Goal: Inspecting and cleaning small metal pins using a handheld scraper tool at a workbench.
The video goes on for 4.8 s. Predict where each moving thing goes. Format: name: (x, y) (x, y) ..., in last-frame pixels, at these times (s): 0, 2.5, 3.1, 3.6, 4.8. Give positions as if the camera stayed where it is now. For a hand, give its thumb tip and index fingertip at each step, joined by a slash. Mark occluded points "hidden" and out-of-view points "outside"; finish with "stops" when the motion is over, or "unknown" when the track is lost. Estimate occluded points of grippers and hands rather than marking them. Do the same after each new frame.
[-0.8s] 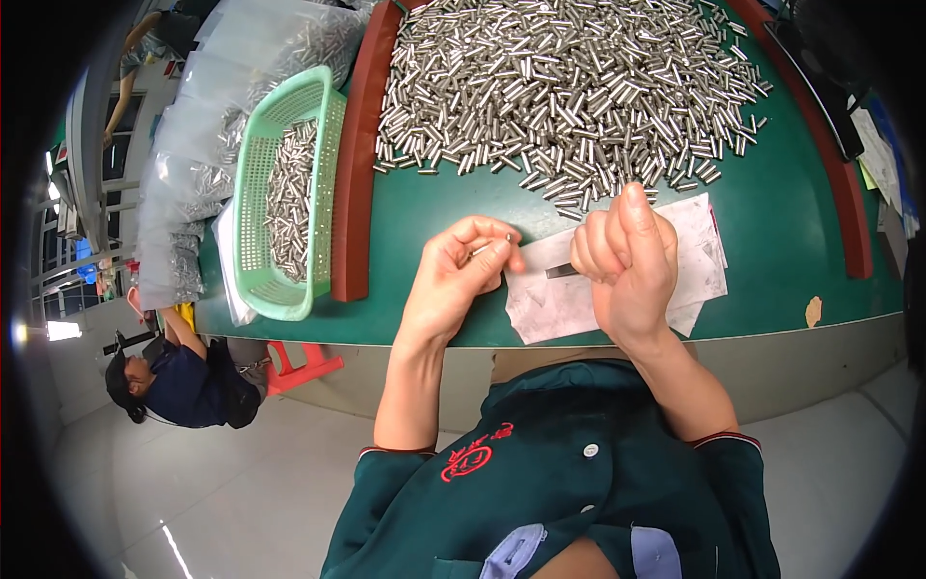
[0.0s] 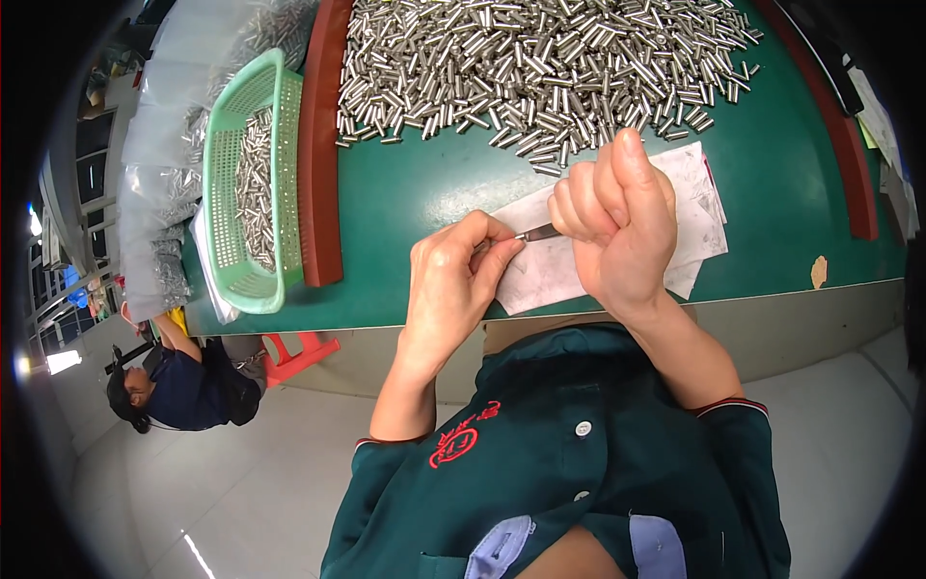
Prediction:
small metal pin: hidden (484, 148) (513, 232) (512, 233) hidden
left hand: (507, 243)/(497, 243) (475, 160)/(464, 159) (499, 241)/(493, 239) (500, 242)/(495, 241) (433, 155)/(444, 172)
right hand: (632, 133)/(624, 216) (610, 143)/(606, 222) (621, 133)/(616, 216) (608, 135)/(601, 221) unknown

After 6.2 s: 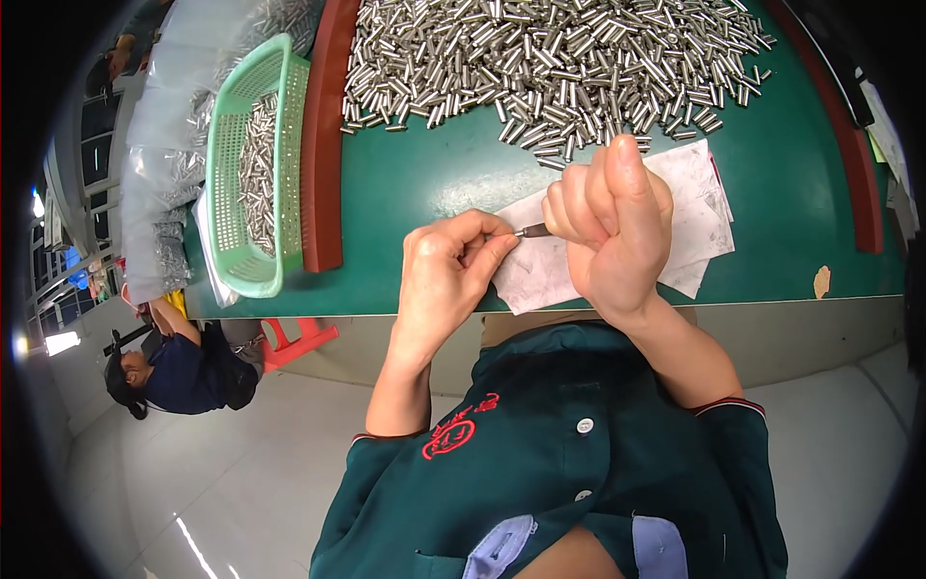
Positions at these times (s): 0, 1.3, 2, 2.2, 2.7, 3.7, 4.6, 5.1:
small metal pin: (517, 233) (461, 214) hidden hidden hidden hidden hidden hidden
small metal pin: hidden hidden (494, 170) (494, 183) (518, 240) (519, 236) (518, 229) (478, 209)
left hand: (502, 242)/(495, 239) (436, 183)/(464, 210) (481, 177)/(471, 172) (478, 196)/(468, 190) (503, 246)/(494, 234) (505, 243)/(499, 237) (504, 237)/(495, 239) (464, 207)/(488, 195)
right hand: (628, 137)/(613, 223) (597, 151)/(597, 227) (608, 150)/(605, 232) (608, 147)/(604, 229) unknown

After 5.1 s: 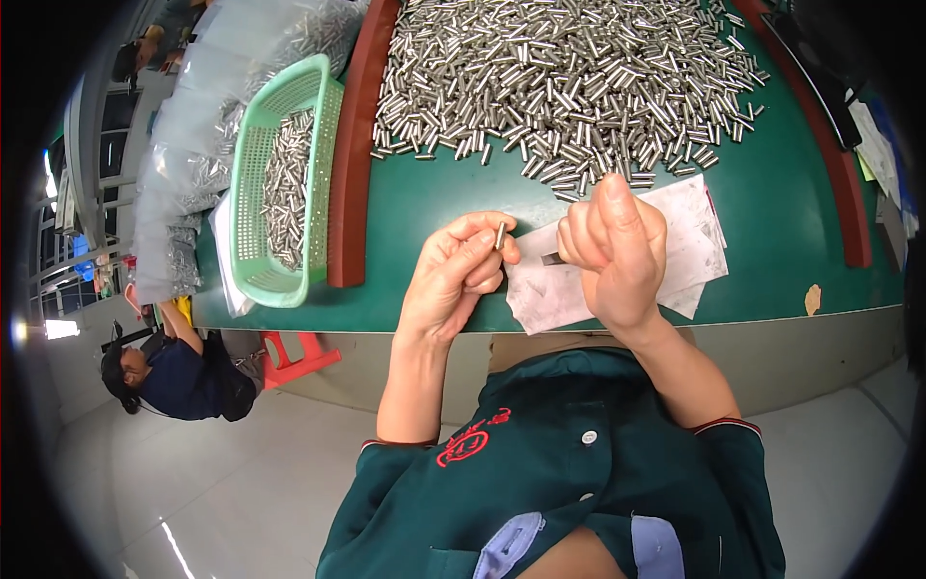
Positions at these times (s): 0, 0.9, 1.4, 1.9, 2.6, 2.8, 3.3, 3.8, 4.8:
small metal pin: (486, 155) (486, 154) (537, 253) (535, 255) (537, 254) (538, 255) (535, 250) (499, 226) hidden
left hand: (486, 234)/(508, 224) (484, 165)/(469, 167) (519, 263)/(513, 259) (520, 265)/(515, 259) (522, 264)/(520, 260) (524, 263)/(521, 259) (523, 258)/(516, 259) (485, 220)/(508, 211) (311, 190)/(302, 188)
right hand: (609, 180)/(611, 250) (616, 181)/(614, 252) (641, 171)/(630, 244) unknown

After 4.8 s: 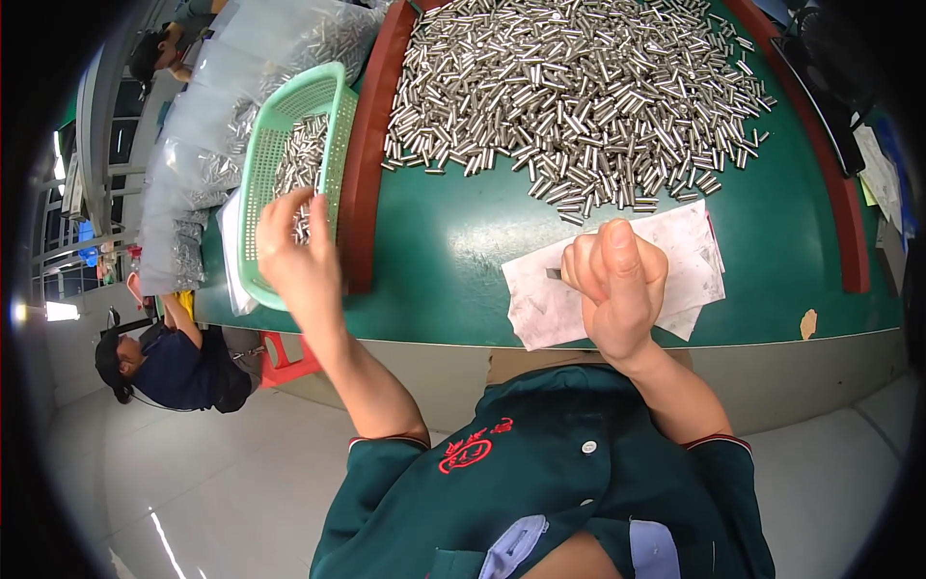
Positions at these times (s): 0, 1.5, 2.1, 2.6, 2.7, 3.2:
pair of small metal pins: hidden (488, 218) (502, 256) (536, 277) stops
left hand: (322, 197)/(313, 195) (480, 221)/(477, 211) (501, 266)/(498, 256) (520, 287)/(522, 272) stops

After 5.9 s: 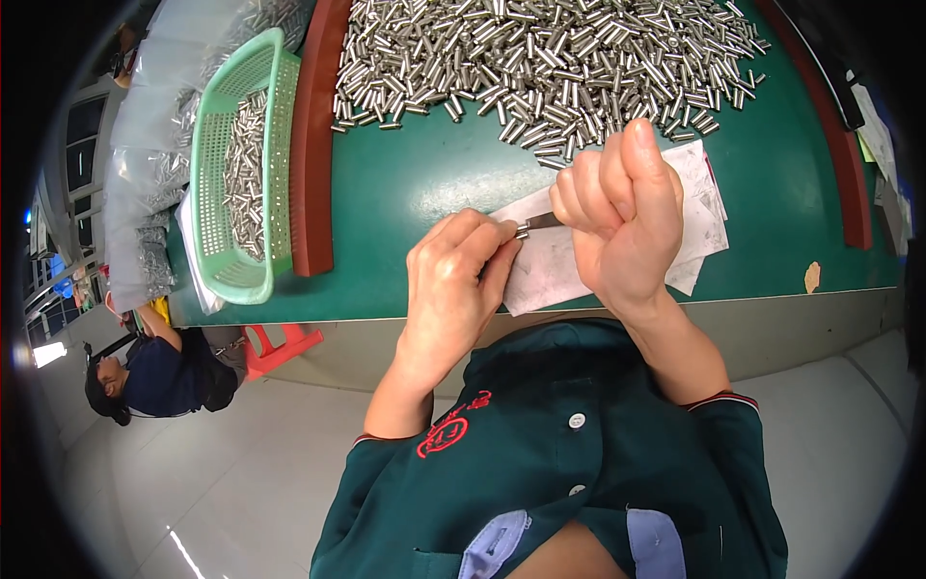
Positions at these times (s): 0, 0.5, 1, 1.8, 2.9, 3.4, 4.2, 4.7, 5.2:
scraper tool with taped handle: (544, 221) (538, 221) (540, 225) hidden hidden (541, 222) (579, 215) (715, 183) (703, 221)
pair of small metal pins: (521, 232) (522, 230) (508, 220) (484, 204) hidden hidden hidden hidden hidden
small metal pin: (450, 111) (450, 111) (450, 111) (450, 111) (450, 111) (472, 160) (494, 200) (577, 105) (597, 113)
left hand: (505, 244)/(503, 233) (507, 244)/(503, 236) (500, 240)/(505, 229) (484, 208)/(482, 198) (455, 128)/(432, 136) (461, 172)/(452, 171) (480, 212)/(472, 211) (552, 108)/(582, 106) (586, 114)/(608, 118)
right hand: (642, 123)/(631, 209) (627, 127)/(614, 212) (622, 135)/(614, 217) unknown

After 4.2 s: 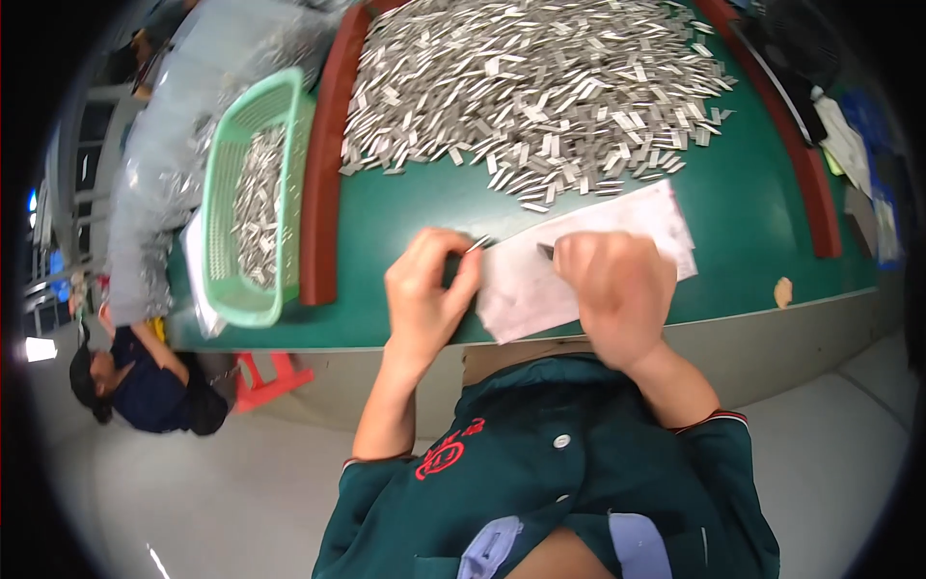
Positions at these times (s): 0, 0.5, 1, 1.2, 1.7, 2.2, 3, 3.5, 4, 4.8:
scraper tool with taped handle: (548, 252) (676, 215) (666, 252) stops
long flat metal file: hidden hidden hidden hidden hidden hidden (807, 403) (819, 162) (592, 60) (589, 84)
small metal pin: (479, 243) (548, 157) (566, 163) (572, 164) (492, 138) (459, 130) (497, 122) (524, 118) (472, 116) (498, 126)
left hand: (467, 254)/(460, 253) (527, 162)/(553, 158) (557, 164)/(576, 167) (559, 166)/(579, 168) (462, 129)/(491, 123) (433, 124)/(460, 113) (492, 90)/(511, 82) (509, 126)/(530, 123) (465, 123)/(488, 117) (491, 134)/(510, 128)
right hand: (610, 252)/(599, 298) (625, 293)/(633, 286) (782, 324)/(786, 327) (800, 330)/(807, 324) (785, 294)/(793, 288) (785, 243)/(787, 247) (797, 406)/(803, 395) (816, 226)/(781, 220) (632, 91)/(629, 117) (639, 115)/(611, 104)

